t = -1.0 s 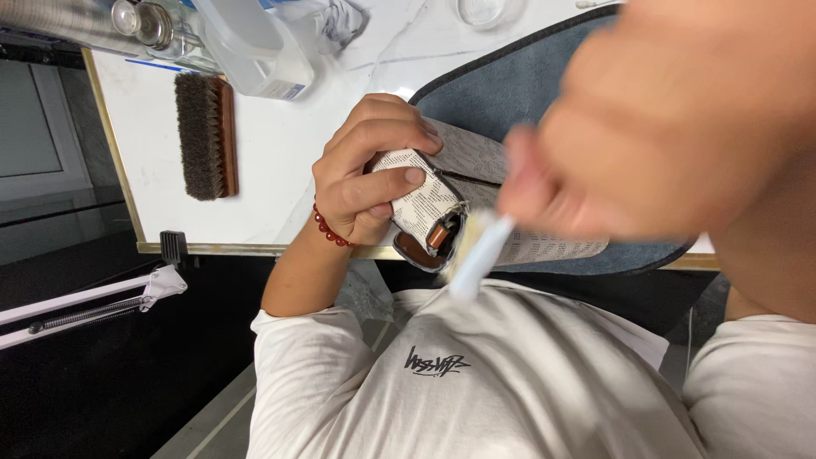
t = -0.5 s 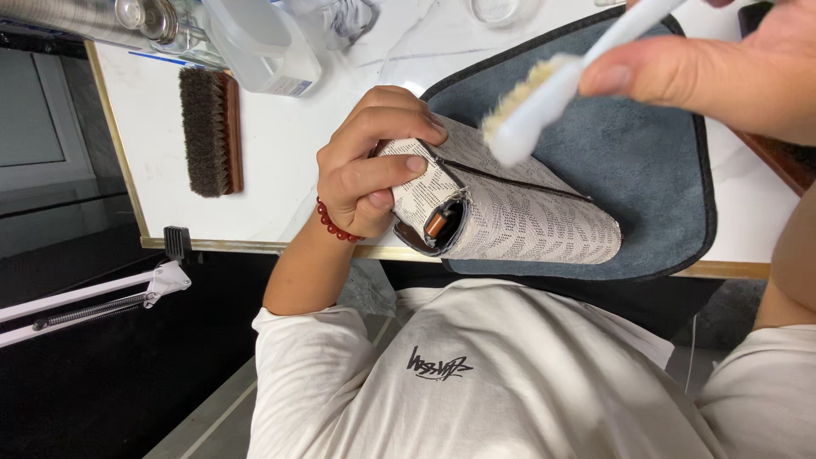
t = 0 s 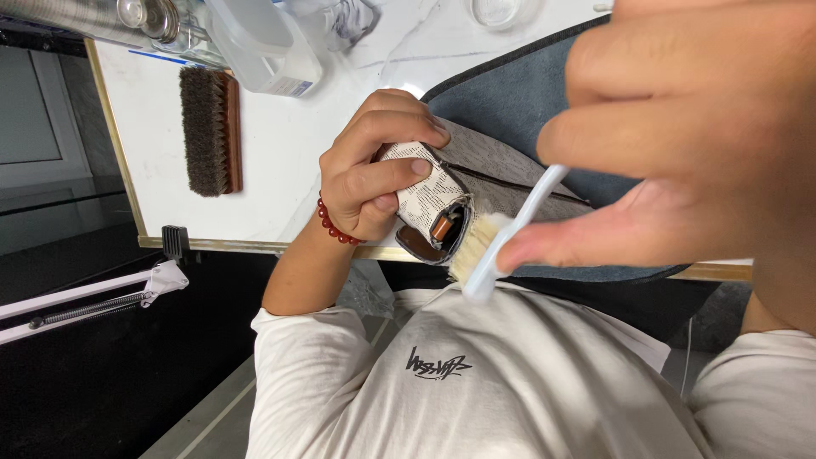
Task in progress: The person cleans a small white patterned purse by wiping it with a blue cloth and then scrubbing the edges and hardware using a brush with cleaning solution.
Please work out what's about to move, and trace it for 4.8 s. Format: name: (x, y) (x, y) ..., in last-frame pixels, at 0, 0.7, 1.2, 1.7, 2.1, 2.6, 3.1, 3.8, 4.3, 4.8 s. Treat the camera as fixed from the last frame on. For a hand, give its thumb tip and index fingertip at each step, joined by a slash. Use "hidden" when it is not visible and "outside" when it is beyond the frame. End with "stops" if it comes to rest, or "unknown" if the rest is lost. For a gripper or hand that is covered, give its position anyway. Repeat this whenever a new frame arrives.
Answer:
white patterned purse: (491, 195) (489, 188) (492, 189) (501, 210) (496, 207) (489, 204) (459, 236) (439, 236) (435, 233) (431, 233)
small white-handled scrub brush: (513, 229) (514, 198) (510, 209) (551, 116) (508, 169) (512, 145) (477, 266) (440, 271) (428, 280) (422, 285)
left hand: (388, 202)/(427, 169) (387, 195)/(419, 161) (389, 195)/(424, 165) (381, 198)/(421, 173) (378, 189)/(415, 164) (375, 179)/(410, 157) (413, 195)/(453, 185) (399, 178)/(439, 176) (390, 170)/(430, 168) (385, 161)/(429, 157)
right hand: (543, 238)/(584, 145) (528, 198)/(586, 112) (549, 175)/(596, 93) (563, 138)/(593, 60) (509, 213)/(576, 130) (531, 176)/(607, 101) (482, 277)/(533, 199) (450, 281)/(492, 202) (446, 269)/(486, 186) (446, 272)/(482, 183)

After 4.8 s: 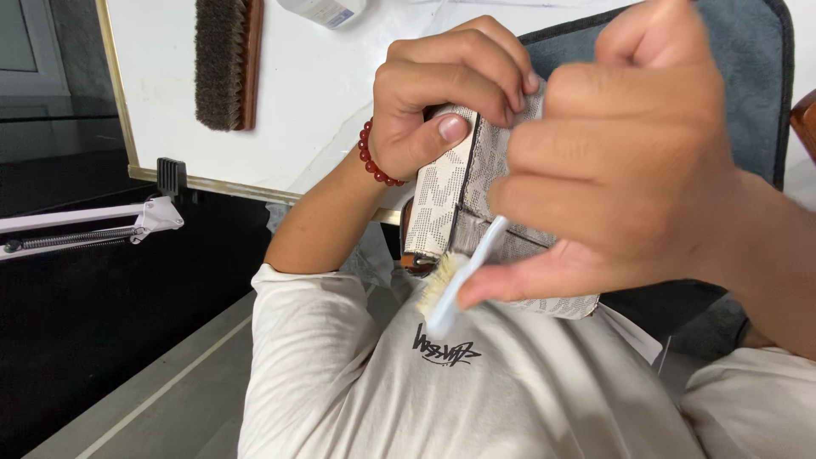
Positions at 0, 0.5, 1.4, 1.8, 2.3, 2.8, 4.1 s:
white patterned purse: (491, 210) (506, 200) (532, 191) (532, 149) (555, 124) (566, 112) (609, 89)
small white-handled scrub brush: (472, 265) (490, 238) (527, 167) (525, 203) (569, 182) (580, 163) (623, 129)
left hand: (462, 120)/(500, 125) (461, 119)/(498, 120) (448, 98)/(489, 100) (443, 50)/(482, 52) (459, 49)/(493, 44) (459, 40)/(490, 40) (481, 84)/outside
right hand: (500, 255)/(565, 164) (512, 237)/(586, 152) (511, 225)/(583, 141) (546, 199)/(644, 123) (590, 197)/(720, 116) (580, 176)/(714, 129) (576, 160)/(714, 142)

